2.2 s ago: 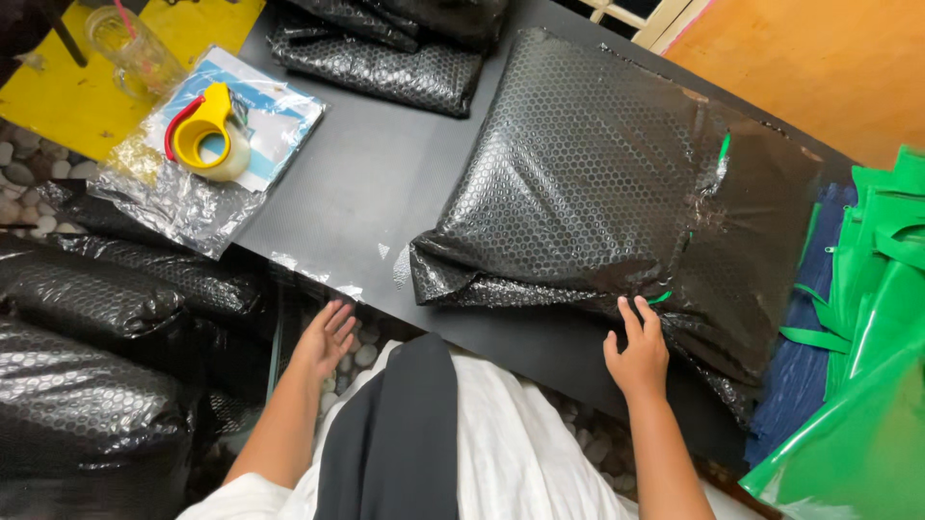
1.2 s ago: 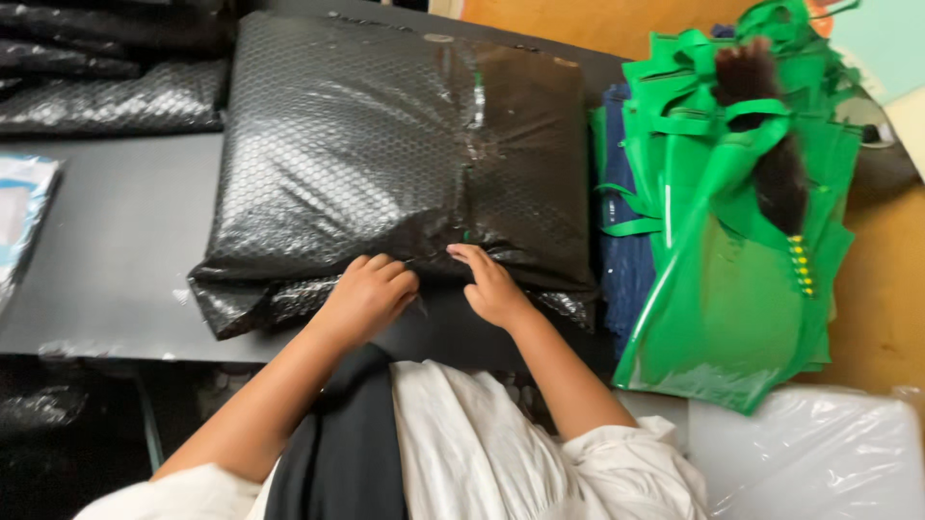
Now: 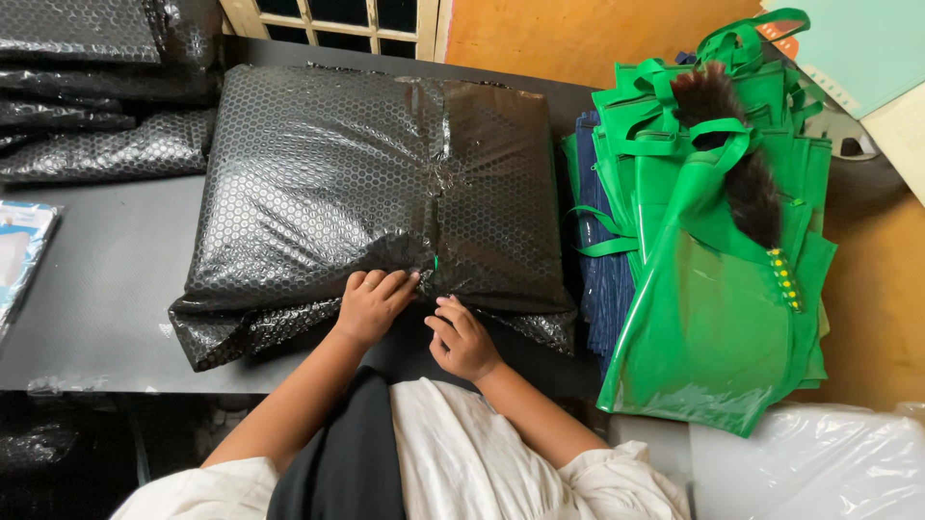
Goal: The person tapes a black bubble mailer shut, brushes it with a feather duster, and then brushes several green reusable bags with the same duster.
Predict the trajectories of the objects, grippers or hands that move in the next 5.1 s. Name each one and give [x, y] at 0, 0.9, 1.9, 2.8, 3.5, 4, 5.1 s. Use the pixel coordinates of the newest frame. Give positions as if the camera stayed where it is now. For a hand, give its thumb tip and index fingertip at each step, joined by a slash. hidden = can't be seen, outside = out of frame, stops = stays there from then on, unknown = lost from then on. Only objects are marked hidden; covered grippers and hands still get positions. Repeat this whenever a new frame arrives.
black bubble mailer package: [379, 202] [379, 202] [379, 195] [371, 189] stops
left hand: [415, 291]/[416, 278] [103, 462]/[87, 458] [231, 347]/[225, 325] [237, 320]/[239, 315] [226, 287]/[202, 284] [131, 309]/[130, 301] [49, 407]/[41, 415]
right hand: [437, 329]/[424, 318] [287, 374]/[275, 365] [282, 363]/[266, 349] [238, 297]/[230, 297] [194, 308]/[191, 304] [224, 318]/[195, 281] [250, 324]/[210, 280]

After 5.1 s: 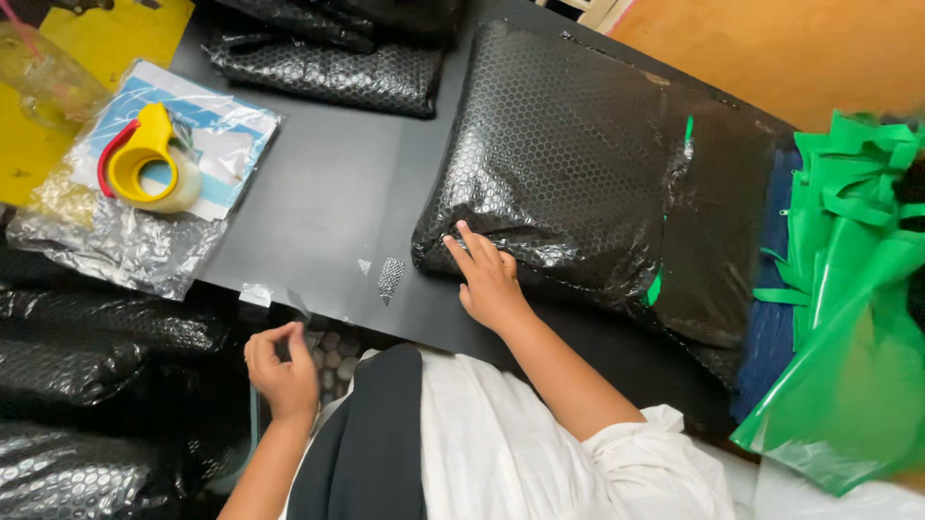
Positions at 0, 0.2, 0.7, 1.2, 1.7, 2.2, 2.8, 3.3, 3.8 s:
black bubble mailer package: [600, 185] [600, 185] [600, 185] [600, 185] [600, 185] [600, 185] [565, 175] [587, 185] [592, 185]
piece of clear tape: [298, 309] [371, 320] [438, 227] [441, 227] hidden hidden hidden hidden hidden
left hand: [298, 325]/[294, 331] [376, 320]/[373, 313] [436, 250]/[436, 216] [438, 250]/[432, 215] [440, 218]/[427, 206] [545, 242]/[535, 212] [647, 350]/[662, 349] [669, 357]/[670, 358] [707, 331]/[724, 317]
right hand: [468, 289]/[448, 241] [470, 288]/[449, 242] [478, 287]/[455, 242] [476, 280]/[453, 244] [462, 290]/[449, 245] [597, 361]/[616, 351] [696, 355]/[722, 344] [677, 372]/[696, 332] [700, 336]/[717, 340]

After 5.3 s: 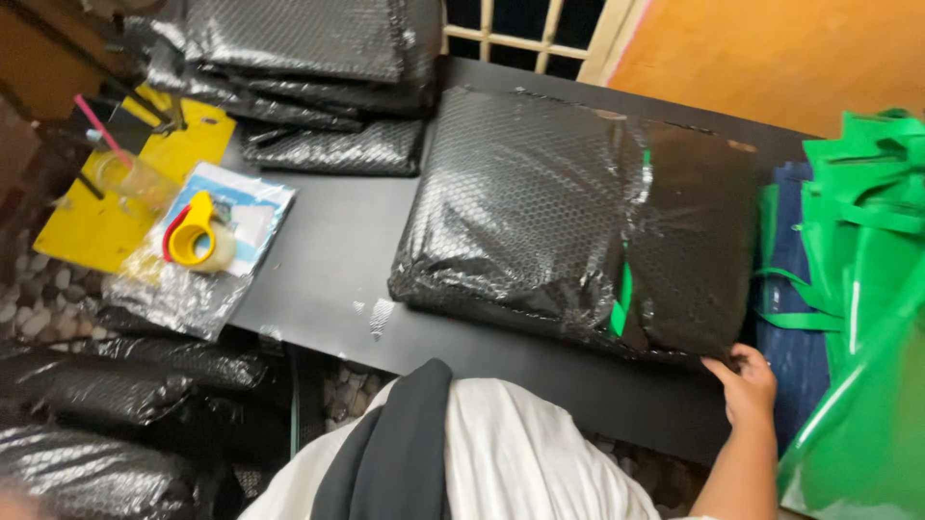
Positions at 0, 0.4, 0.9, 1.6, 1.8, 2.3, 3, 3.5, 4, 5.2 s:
feather duster: outside outside outside outside outside outside outside outside outside [604, 210]
piece of clear tape: [270, 337] [270, 337] [267, 339] [593, 357] [679, 369] [669, 366] [665, 361] [680, 349] hidden hidden
left hand: [26, 269]/[3, 222] [253, 347]/[275, 358] [257, 345]/[259, 349] [557, 367]/[564, 344] [643, 395]/[650, 362] [650, 386]/[643, 356] [645, 373]/[647, 353] [654, 367]/[683, 361] [641, 359]/[661, 343] [439, 254]/[397, 245]
right hand: [705, 358]/[728, 349] [690, 376]/[712, 369] [690, 378]/[713, 370] [668, 370]/[694, 361] [663, 370]/[688, 361] [668, 371]/[694, 365] [670, 366]/[712, 370] [679, 363]/[710, 369] [837, 365]/[873, 368] [660, 368]/[659, 338]

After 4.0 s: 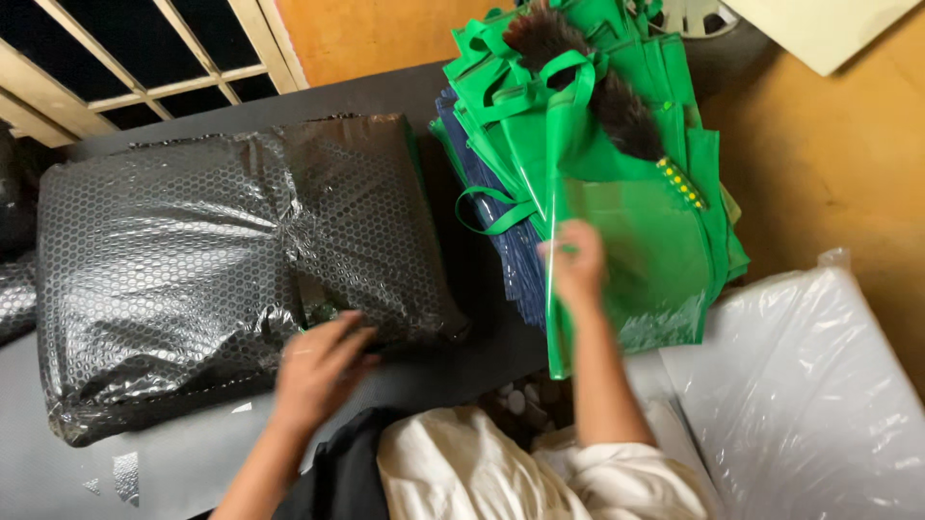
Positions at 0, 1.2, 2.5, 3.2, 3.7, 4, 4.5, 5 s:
black bubble mailer package: [243, 267] [243, 267] [243, 267] [243, 267] [257, 271] [255, 304] [187, 353] [257, 273]
feather duster: [614, 104] [195, 257] [153, 307] [634, 148] [582, 176] stops
left hand: [372, 354]/[371, 331] [109, 385]/[71, 400] [113, 385]/[65, 362] [110, 383]/[61, 363] [72, 419]/[100, 416] [24, 455]/[66, 450] outside [111, 351]/[61, 334]
right hand: [542, 246]/[564, 232] [391, 352]/[367, 328] [379, 350]/[364, 330] [638, 259]/[643, 234] [472, 280]/[485, 268] [496, 289]/[494, 298] [532, 256]/[562, 205] [409, 273]/[423, 238]

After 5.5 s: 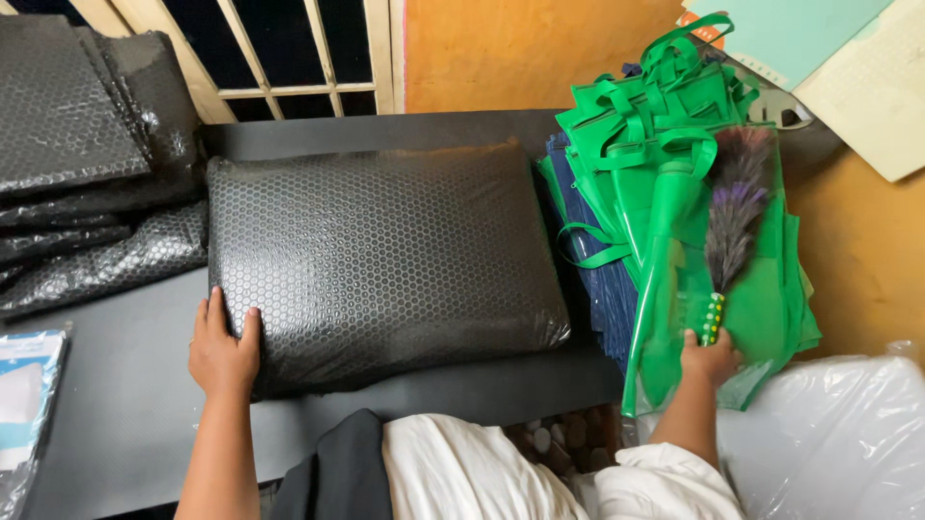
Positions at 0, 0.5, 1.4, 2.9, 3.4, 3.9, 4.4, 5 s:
black bubble mailer package: [383, 263] [383, 263] [383, 263] [377, 265] [390, 262] [386, 316] [93, 497] outside
feather duster: [733, 224] [554, 158] [267, 342] [727, 209] [719, 235] stops
left hand: [253, 311]/[215, 288] [252, 313]/[215, 290] [247, 322]/[233, 313] [253, 316]/[204, 297] [247, 320]/[221, 335] [244, 491]/[204, 502] outside outside
right hand: [689, 329]/[722, 327] [571, 309]/[576, 284] [448, 393]/[436, 371] [693, 312]/[712, 299] [517, 256]/[539, 231] [483, 258]/[498, 249] [171, 387]/[154, 340] outside

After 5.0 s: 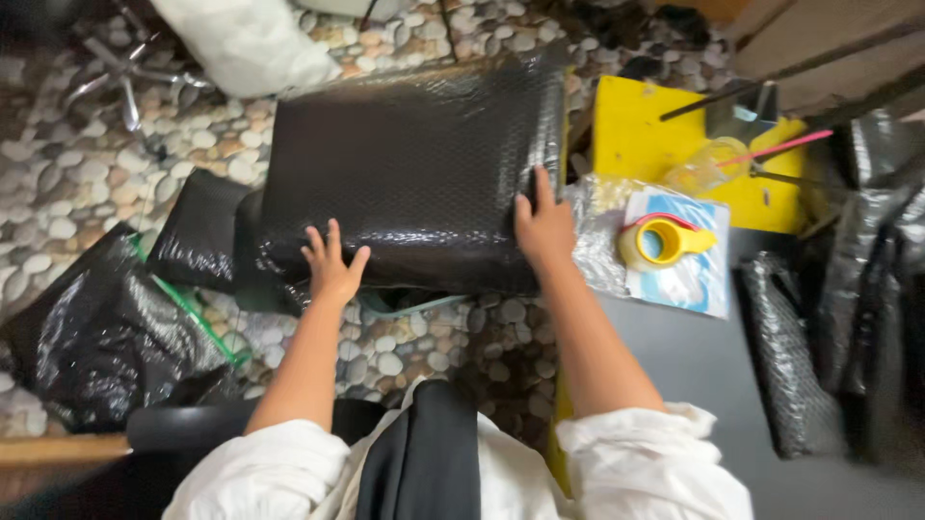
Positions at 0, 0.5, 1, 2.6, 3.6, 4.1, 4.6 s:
left hand: [365, 250]/[331, 224] [382, 347]/[359, 318] [526, 391]/[524, 366] unknown
right hand: [520, 198]/[538, 169] [554, 361]/[579, 329] outside outside outside outside outside

